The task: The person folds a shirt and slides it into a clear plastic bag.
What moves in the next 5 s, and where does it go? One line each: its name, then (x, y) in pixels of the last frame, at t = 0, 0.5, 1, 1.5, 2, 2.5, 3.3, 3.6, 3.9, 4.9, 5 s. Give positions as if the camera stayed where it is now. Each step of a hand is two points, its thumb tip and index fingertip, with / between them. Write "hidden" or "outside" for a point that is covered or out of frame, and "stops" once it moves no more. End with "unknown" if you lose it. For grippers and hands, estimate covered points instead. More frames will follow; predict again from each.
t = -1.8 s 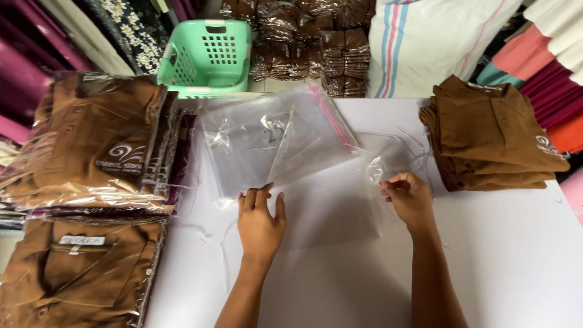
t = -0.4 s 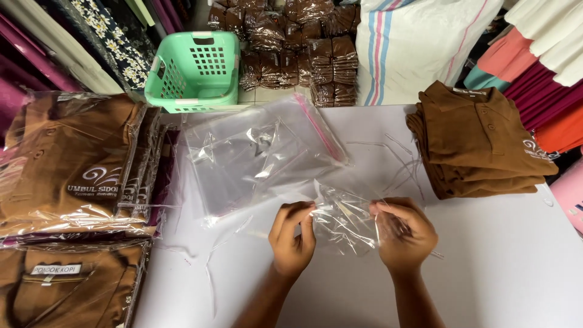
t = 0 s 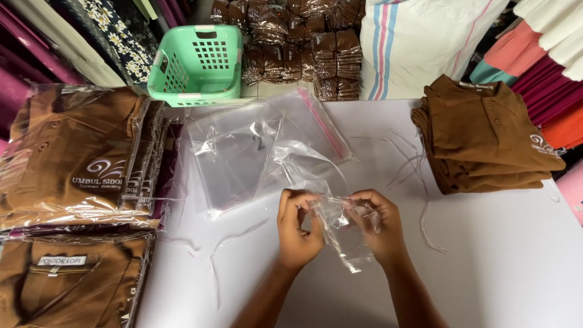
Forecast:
clear plastic bag: (326, 196) (336, 186) (330, 183) (320, 182) (329, 181) (316, 181) (319, 171) (323, 184) (310, 170) (313, 169) (313, 164)
left hand: (311, 210)/(318, 202) (311, 185)/(307, 191) (316, 190)/(330, 241) (307, 199)/(309, 174) (322, 201)/(315, 181) (307, 191)/(295, 155) (333, 182)/(317, 154) (312, 175)/(307, 155) (324, 167)/(307, 142) (293, 131)/(289, 124) (282, 128)/(288, 115)
right hand: (345, 208)/(348, 202) (374, 192)/(378, 181) (364, 193)/(383, 191) (342, 206)/(337, 208) (346, 201)/(351, 194) (331, 223)/(319, 217) (342, 208)/(347, 193) (341, 214)/(333, 203) (348, 211)/(345, 200) (339, 214)/(333, 209) (341, 213)/(333, 208)

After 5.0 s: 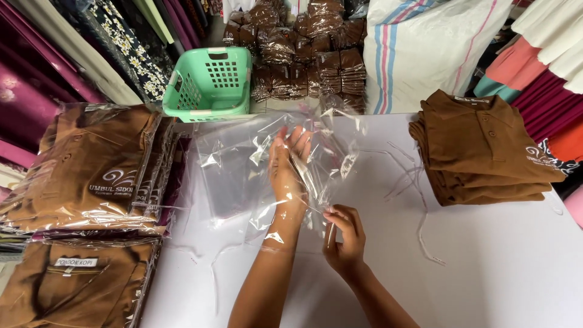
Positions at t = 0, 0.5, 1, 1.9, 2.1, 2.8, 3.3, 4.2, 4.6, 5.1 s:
clear plastic bag: (308, 173) (308, 155) (296, 179) (286, 199) (284, 195) (295, 197) (290, 199) (304, 211) (323, 210) (316, 246)
left hand: (278, 140)/(285, 128) (289, 127)/(296, 114) (306, 128)/(292, 111) (303, 179)/(297, 129) (298, 177)/(294, 131) (289, 178)/(305, 128) (271, 172)/(275, 124) (306, 200)/(287, 157) (304, 248)/(297, 209) (282, 281)/(284, 228)
right hand: (335, 220)/(327, 215) (320, 223)/(322, 227) (324, 223)/(326, 227) (354, 170)/(339, 170) (354, 158)/(349, 158) (367, 150)/(363, 145) (377, 158)/(374, 148) (385, 148)/(382, 139) (393, 149)/(392, 145) (340, 159)/(337, 152)

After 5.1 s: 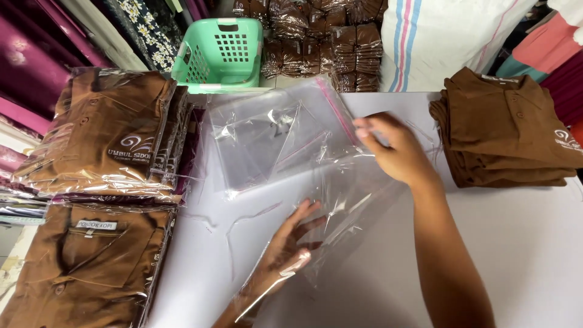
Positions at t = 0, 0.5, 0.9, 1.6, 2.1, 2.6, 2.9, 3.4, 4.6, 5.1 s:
clear plastic bag: (328, 223) (324, 231) (315, 215) (349, 226) (406, 238) stops
brown polo shirt: (507, 118) (507, 118) (507, 118) (507, 118) (508, 115) (514, 115) (506, 116) (516, 112) (344, 217) (305, 221)
left hand: (303, 251)/(303, 201) (301, 270)/(297, 207) (286, 258)/(282, 210) (241, 238)/(248, 232) (464, 112)/(438, 124) (502, 100)/(449, 110) (489, 111)/(448, 116) (494, 98)/(456, 93) (297, 197)/(319, 194) (275, 203)/(252, 174)
right hand: (363, 134)/(359, 127) (334, 163)/(333, 164) (350, 129)/(345, 135) (443, 147)/(441, 145) (578, 142)/(576, 153) (566, 120)/(565, 130) (544, 112)/(545, 123) (549, 108)/(551, 104) (403, 202)/(388, 199) (337, 206)/(341, 180)

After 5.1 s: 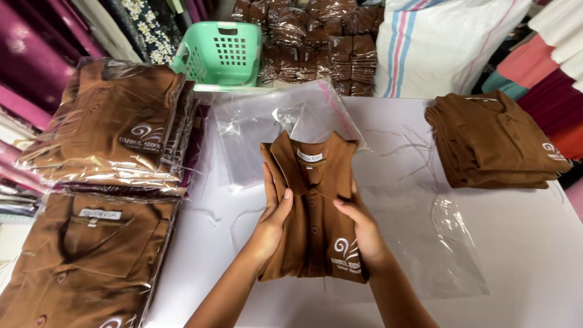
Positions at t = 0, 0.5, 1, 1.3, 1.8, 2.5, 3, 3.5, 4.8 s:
clear plastic bag: (405, 241) (405, 241) (405, 241) (405, 241) (405, 241) (368, 237) (330, 218) (327, 202) (325, 217)
brown polo shirt: (312, 211) (329, 219) (334, 223) (333, 236) (338, 221) (422, 207) (462, 218) (452, 230) (413, 199)
left hand: (286, 191)/(262, 164) (286, 209)/(311, 179) (309, 203)/(320, 183) (328, 212)/(324, 155) (340, 185)/(322, 160) (329, 226)/(330, 226) (271, 185)/(275, 186) (278, 243)/(279, 243) (291, 242)/(288, 243)
right hand: (343, 197)/(345, 175) (310, 221)/(333, 170) (330, 223)/(344, 173) (329, 241)/(329, 185) (321, 219)/(351, 182) (416, 208)/(436, 175) (459, 222)/(478, 195) (457, 232)/(471, 206) (413, 197)/(424, 176)

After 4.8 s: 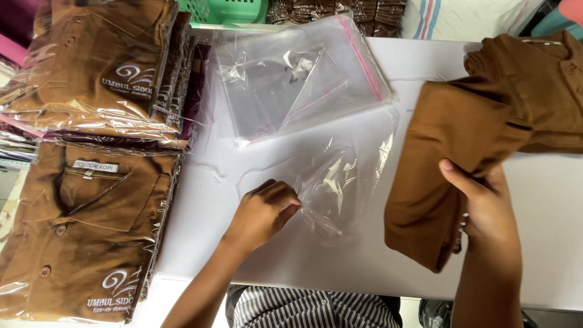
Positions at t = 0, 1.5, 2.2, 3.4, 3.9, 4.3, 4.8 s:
clear plastic bag: (337, 178) (328, 191) (339, 144) (342, 114) (340, 113) (349, 100) (375, 106)
brown polo shirt: (446, 164) (434, 189) (470, 207) (402, 241) (376, 222) (364, 202) (359, 199)
left hand: (300, 205)/(296, 205) (301, 191)/(302, 173) (289, 132)/(291, 122) (339, 134)/(342, 129) (352, 158)/(356, 146) (340, 160)/(360, 143) (332, 149)/(327, 116)
right hand: (446, 162)/(461, 137) (432, 185)/(443, 164) (465, 211)/(492, 231) (424, 258)/(390, 228) (364, 210)/(366, 166) (363, 182)/(378, 144) (357, 179)/(375, 193)

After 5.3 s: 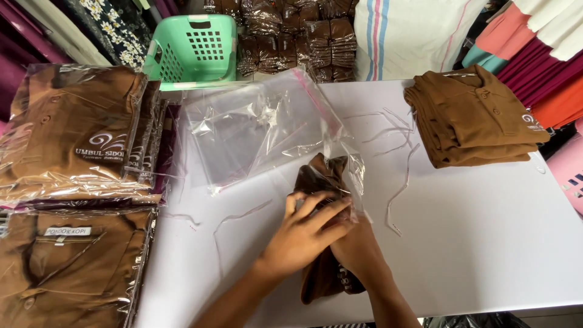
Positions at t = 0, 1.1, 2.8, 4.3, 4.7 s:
clear plastic bag: (323, 155) (328, 159) (327, 181) (333, 183) (332, 180)
brown polo shirt: (328, 228) (329, 222) (312, 188) (313, 174) (315, 171)
left hand: (338, 225)/(349, 224) (306, 230)/(331, 215) (295, 252)/(290, 231) (294, 256)/(291, 240) (298, 259)/(300, 244)
right hand: (336, 220)/(323, 193) (323, 208)/(329, 173) (315, 172)/(314, 161) (325, 195)/(329, 150) (320, 186)/(334, 146)

